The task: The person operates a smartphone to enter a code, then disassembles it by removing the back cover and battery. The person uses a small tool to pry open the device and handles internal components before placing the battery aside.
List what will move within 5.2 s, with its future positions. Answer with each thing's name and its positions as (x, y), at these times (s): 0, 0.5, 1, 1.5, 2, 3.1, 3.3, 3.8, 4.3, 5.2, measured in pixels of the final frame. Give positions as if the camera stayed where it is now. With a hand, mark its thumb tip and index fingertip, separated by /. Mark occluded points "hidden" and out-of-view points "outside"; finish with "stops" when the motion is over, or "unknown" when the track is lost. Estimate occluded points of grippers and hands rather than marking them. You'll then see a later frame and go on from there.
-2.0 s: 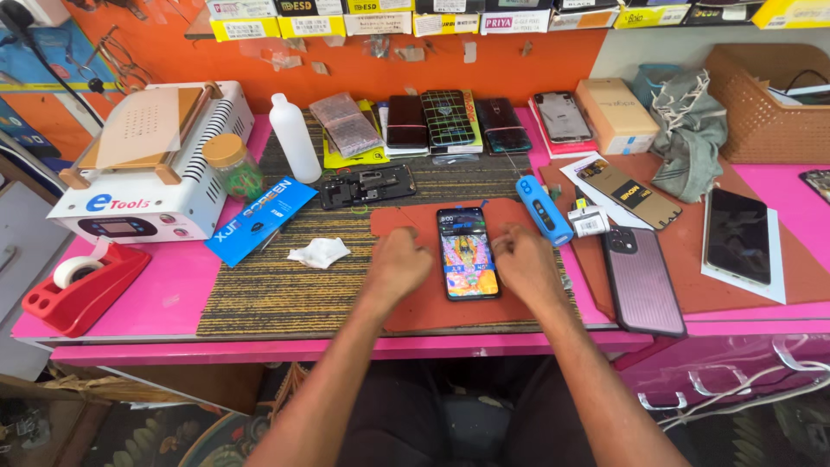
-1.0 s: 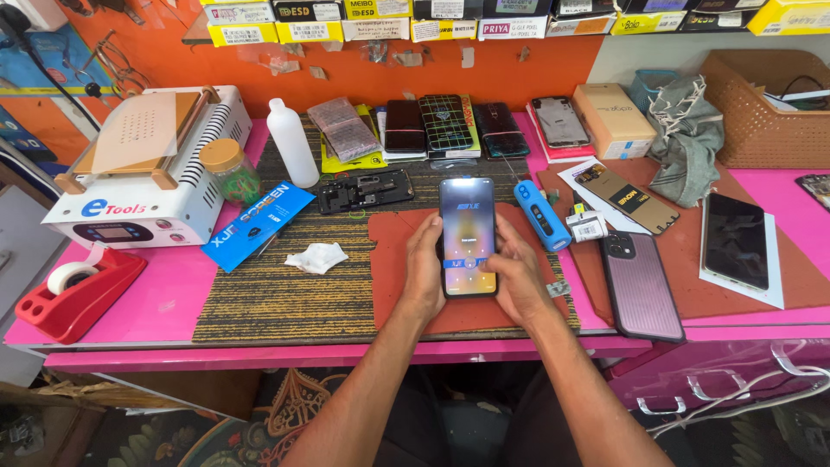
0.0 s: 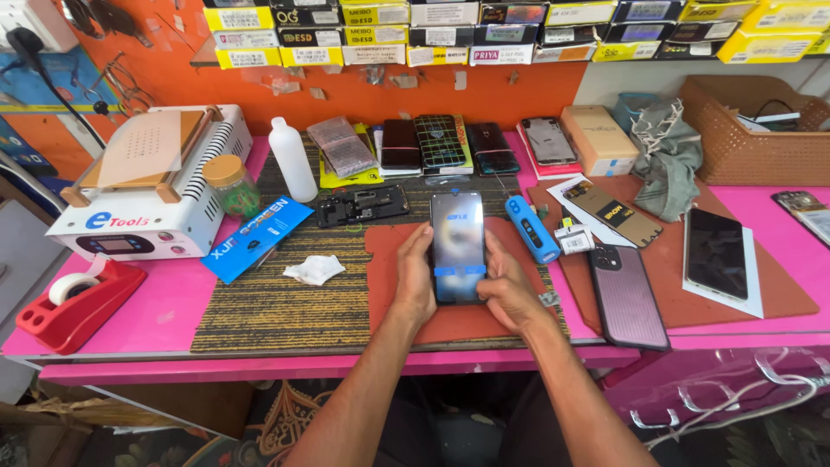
left hand: (429, 229)/(447, 218) (429, 231)/(447, 222) (432, 233)/(449, 225) (428, 233)/(442, 225) (424, 233)/(442, 224) (436, 263)/(453, 229) (435, 264)/(452, 231) (435, 267)/(451, 227) (448, 265)/(453, 228) (446, 273)/(456, 231)
right hand: (476, 290)/(470, 225) (478, 286)/(470, 228) (470, 256)/(466, 233) (457, 293)/(460, 227) (445, 300)/(477, 219) (444, 299)/(483, 217) (443, 301)/(485, 216) (465, 285)/(478, 215) (464, 268)/(482, 219) (479, 272)/(485, 220)

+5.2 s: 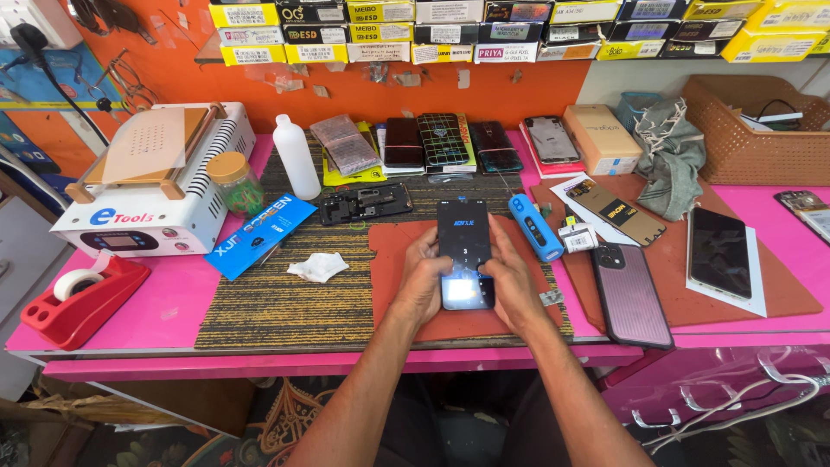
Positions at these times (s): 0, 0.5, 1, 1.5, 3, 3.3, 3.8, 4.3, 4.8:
right hand: (484, 267)/(489, 216) (476, 266)/(487, 217) (467, 263)/(487, 215) (486, 264)/(489, 219) (472, 268)/(486, 215) (465, 271)/(487, 215) (485, 269)/(488, 219) (456, 284)/(489, 216) (479, 272)/(486, 213)

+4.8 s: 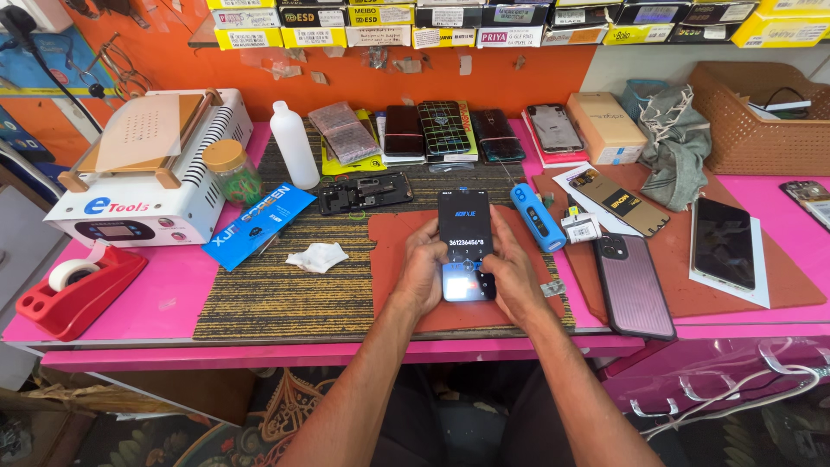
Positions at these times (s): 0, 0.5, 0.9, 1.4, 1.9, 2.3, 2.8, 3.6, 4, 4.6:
left hand: (447, 257)/(462, 217) (445, 257)/(463, 219) (442, 248)/(460, 218) (425, 225)/(447, 207) (425, 224)/(448, 211) (430, 225)/(448, 212) (427, 223)/(447, 212) (443, 248)/(462, 215) (444, 255)/(458, 217) (444, 255)/(460, 211)
right hand: (480, 263)/(488, 204) (471, 273)/(486, 203) (483, 274)/(482, 206) (479, 286)/(475, 207) (481, 277)/(474, 207) (486, 235)/(480, 210) (460, 289)/(479, 205) (470, 270)/(481, 207) (473, 265)/(483, 210) (454, 291)/(484, 204)

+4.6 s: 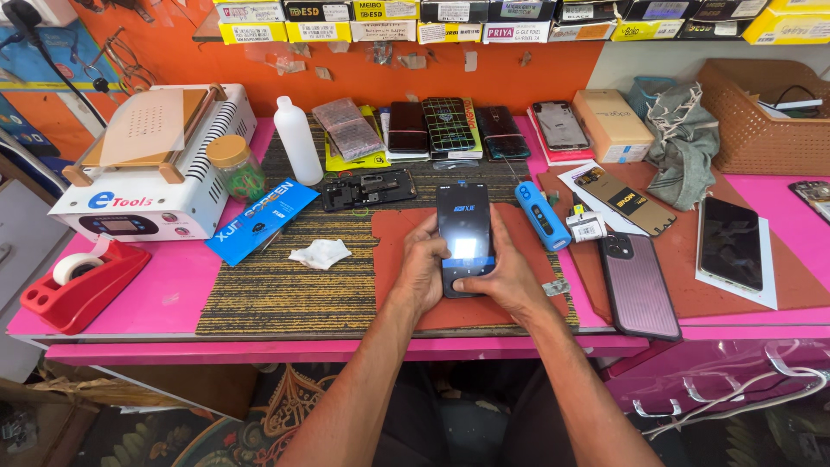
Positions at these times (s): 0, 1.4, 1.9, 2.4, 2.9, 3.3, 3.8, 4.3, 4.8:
left hand: (448, 253)/(465, 209) (459, 258)/(465, 209) (453, 260)/(466, 211) (455, 262)/(468, 212) (458, 270)/(470, 206) (452, 264)/(469, 204) (448, 257)/(464, 208) stops
right hand: (458, 289)/(489, 202) (486, 251)/(490, 207) (487, 249)/(490, 206) (472, 266)/(492, 207) (482, 259)/(490, 204) (483, 268)/(490, 204) (485, 283)/(480, 201) (482, 283)/(478, 201) (486, 238)/(487, 209)

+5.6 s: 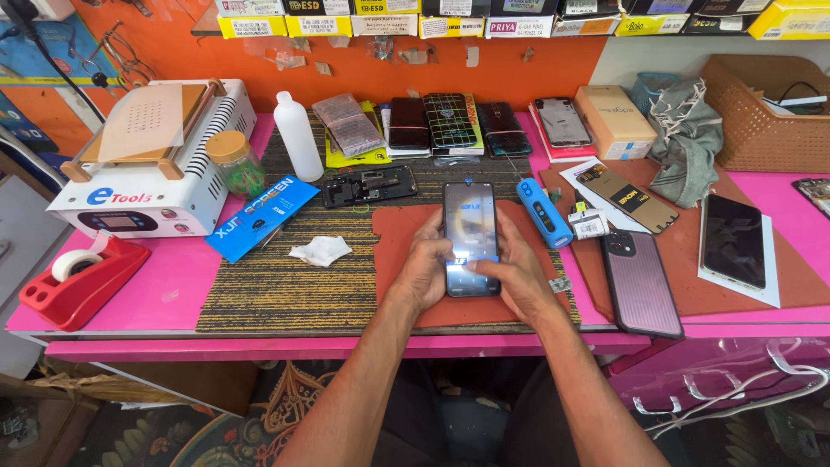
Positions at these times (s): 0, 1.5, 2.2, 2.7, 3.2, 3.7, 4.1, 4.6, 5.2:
right hand: (470, 268)/(487, 207) (477, 265)/(485, 206) (488, 249)/(487, 206) (484, 255)/(486, 207) (491, 252)/(489, 206) (475, 267)/(488, 206) (472, 270)/(487, 204) (478, 270)/(489, 205) (488, 288)/(482, 202)

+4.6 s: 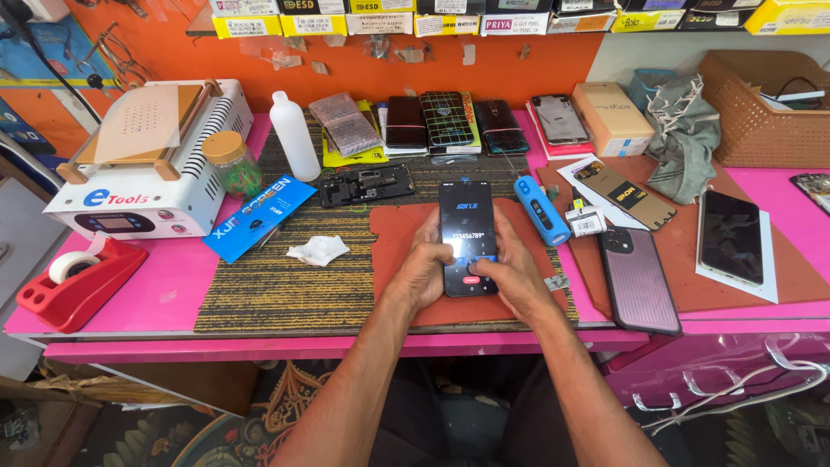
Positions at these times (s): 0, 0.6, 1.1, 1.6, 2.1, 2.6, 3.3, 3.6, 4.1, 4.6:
smartphone with exposed back: (468, 237) (466, 238) (466, 237) (466, 237) (468, 240) (467, 239) (466, 238) (470, 235) (440, 241) (447, 254)
left hand: (452, 258)/(467, 201) (445, 254)/(466, 203) (446, 252)/(466, 205) (445, 252)/(463, 204) (447, 255)/(467, 207) (446, 252)/(466, 205) (445, 248)/(462, 206) (460, 229)/(454, 195) (432, 211)/(469, 229) (440, 223)/(484, 243)
right hand: (475, 268)/(486, 203) (485, 286)/(479, 200) (486, 288)/(479, 199) (486, 287)/(483, 202) (487, 231)/(480, 209) (486, 253)/(481, 205) (494, 256)/(480, 206) (502, 235)/(485, 207) (485, 238)/(478, 223) (476, 244)/(474, 234)

